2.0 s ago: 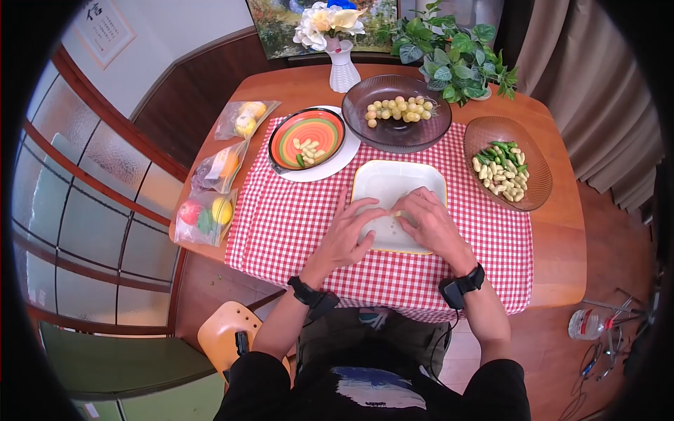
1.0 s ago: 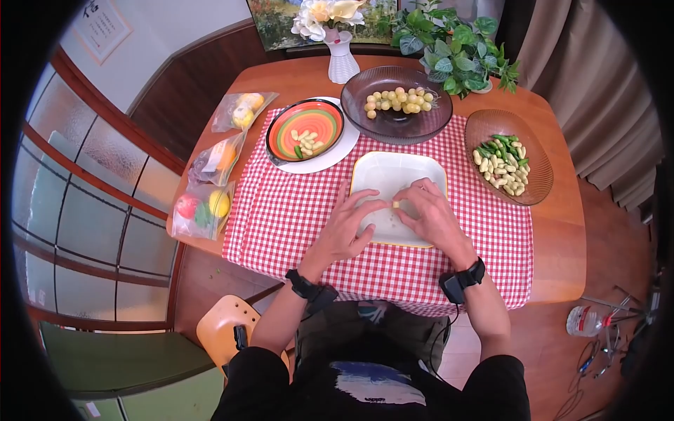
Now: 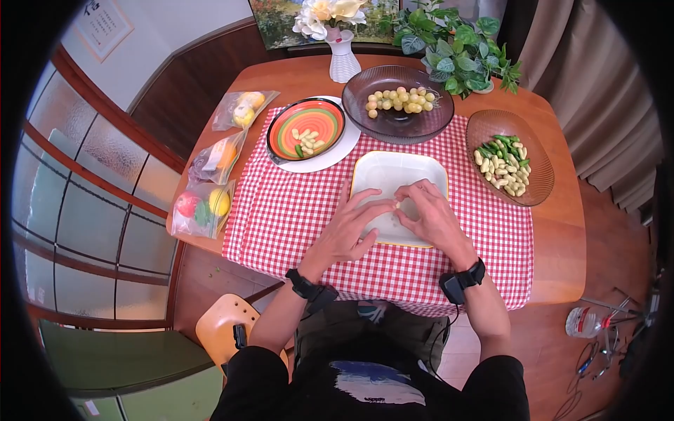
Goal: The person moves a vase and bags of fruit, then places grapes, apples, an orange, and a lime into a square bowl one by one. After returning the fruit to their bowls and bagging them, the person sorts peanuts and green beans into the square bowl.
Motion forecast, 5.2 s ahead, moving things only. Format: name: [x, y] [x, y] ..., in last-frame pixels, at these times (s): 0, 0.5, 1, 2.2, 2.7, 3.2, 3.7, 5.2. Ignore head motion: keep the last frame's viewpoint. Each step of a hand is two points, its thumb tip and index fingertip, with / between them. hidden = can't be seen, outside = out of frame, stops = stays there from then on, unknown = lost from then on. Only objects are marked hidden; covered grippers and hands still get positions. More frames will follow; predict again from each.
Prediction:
peanut in shell: [398, 205] [400, 205] [399, 203] [383, 196] [308, 146] hidden hidden hidden
peanut in shell: hidden hidden hidden hidden hidden hidden [514, 160] [406, 208]
left hand: [374, 233]/[391, 207] [374, 230]/[389, 205] [371, 228]/[386, 205] [376, 208]/[372, 195] [308, 153]/[301, 146] [341, 196]/[342, 189] [348, 202]/[350, 195] [378, 217]/[387, 205]
right hand: [399, 215]/[400, 197] [402, 214]/[401, 201] [402, 213]/[402, 199] [402, 211]/[404, 195] [498, 180]/[500, 172] [511, 185]/[510, 176] [511, 167]/[510, 159] [408, 214]/[406, 204]

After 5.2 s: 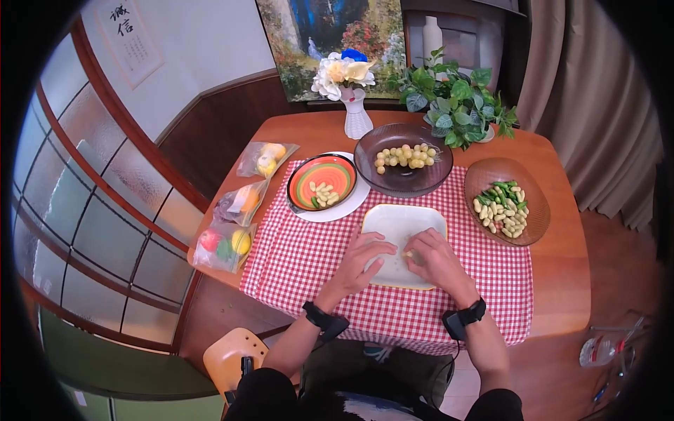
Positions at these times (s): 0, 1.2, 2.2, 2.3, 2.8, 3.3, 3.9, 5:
peanut in shell: [408, 254] [405, 257] [405, 257] [405, 257] [403, 256] [406, 254] [403, 255] [322, 205]
left hand: [382, 262]/[391, 251] [385, 266]/[395, 255] [385, 265]/[391, 259] [385, 265]/[390, 260] [386, 265]/[393, 256] [387, 265]/[393, 256] [387, 266]/[394, 257] [323, 210]/[317, 205]
right hand: [410, 259]/[408, 250] [408, 263]/[406, 252] [408, 263]/[404, 253] [409, 264]/[405, 253] [409, 264]/[404, 252] [407, 265]/[406, 254] [407, 263]/[406, 253] [413, 245]/[414, 234]

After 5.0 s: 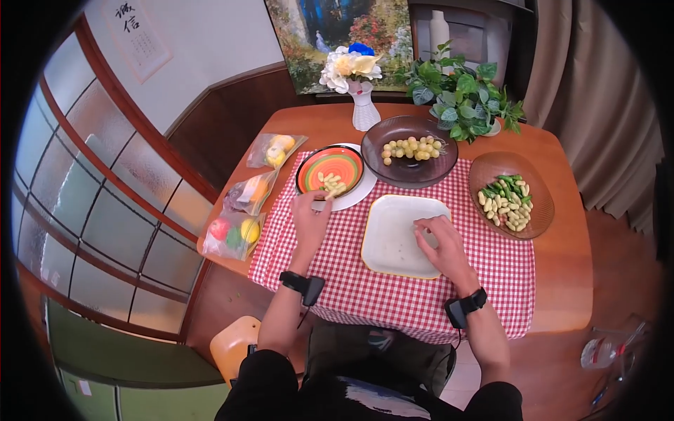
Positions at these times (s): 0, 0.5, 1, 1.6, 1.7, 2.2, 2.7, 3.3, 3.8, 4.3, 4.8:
peanut in shell: hidden hidden hidden hidden hidden [464, 208] [415, 244] stops
left hand: [330, 200]/[325, 195] [345, 219]/[344, 213] [349, 228]/[351, 222] [352, 230]/[353, 226] [352, 229]/[354, 226] [353, 230]/[356, 225] stops
right hand: [417, 235]/[418, 224] [429, 226]/[430, 219] [508, 199]/[509, 192] [502, 204]/[501, 201] [502, 209]/[501, 205] [458, 214]/[464, 205] [420, 250]/[416, 241] stops

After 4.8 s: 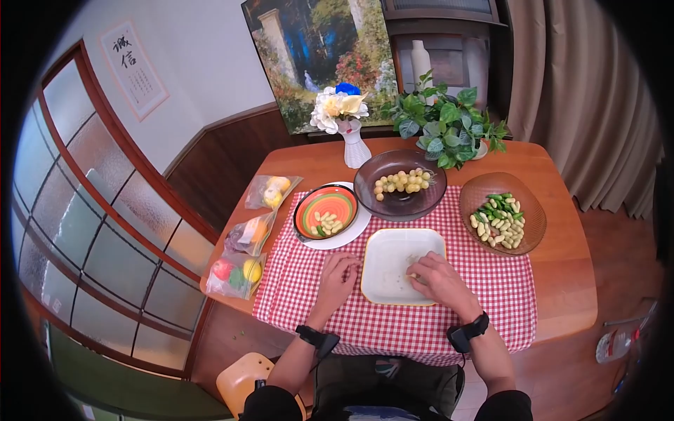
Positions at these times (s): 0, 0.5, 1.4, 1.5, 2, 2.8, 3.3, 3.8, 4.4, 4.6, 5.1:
peanut in shell: [411, 276] [412, 277] [405, 269] [404, 270] [400, 272] [402, 272] [402, 274] [343, 231] [340, 214] stops
left hand: [355, 268]/[356, 262] [356, 267]/[359, 262] [401, 279]/[404, 266] [401, 280]/[404, 266] [391, 276]/[392, 264] [399, 280]/[398, 270] [397, 281]/[399, 271] [343, 239]/[337, 233] [347, 233]/[343, 226] [351, 261]/[350, 256] [348, 269]/[349, 262]
right hand: [413, 281]/[411, 274] [412, 282]/[411, 275] [407, 275]/[416, 263] [407, 277]/[414, 265] [410, 280]/[408, 270] [407, 278]/[409, 270] [412, 271]/[415, 261] [421, 261]/[420, 251] [428, 255]/[426, 248] [450, 243]/[450, 236] [507, 235]/[507, 227]

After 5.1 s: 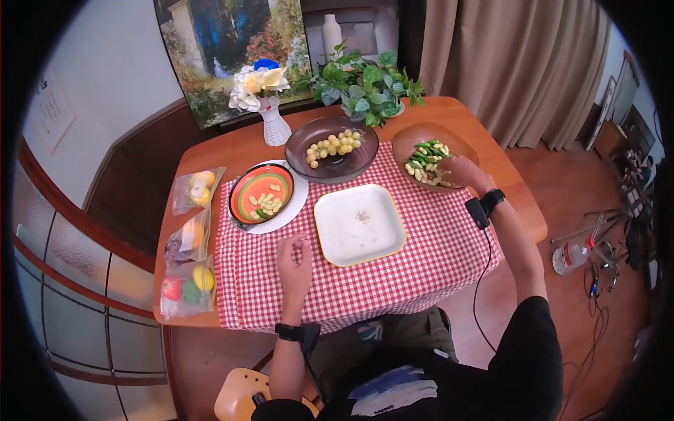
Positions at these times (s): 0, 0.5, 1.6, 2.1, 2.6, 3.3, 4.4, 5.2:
left hand: [305, 243]/[303, 235] [308, 244]/[307, 237] [315, 245]/[312, 237] [317, 245]/[315, 239] [316, 245]/[313, 238] [314, 244]/[312, 237] [320, 246]/[317, 238] [321, 249]/[319, 239]
right hand: [444, 176]/[441, 169] [441, 180]/[438, 173] [378, 233]/[373, 227] stops

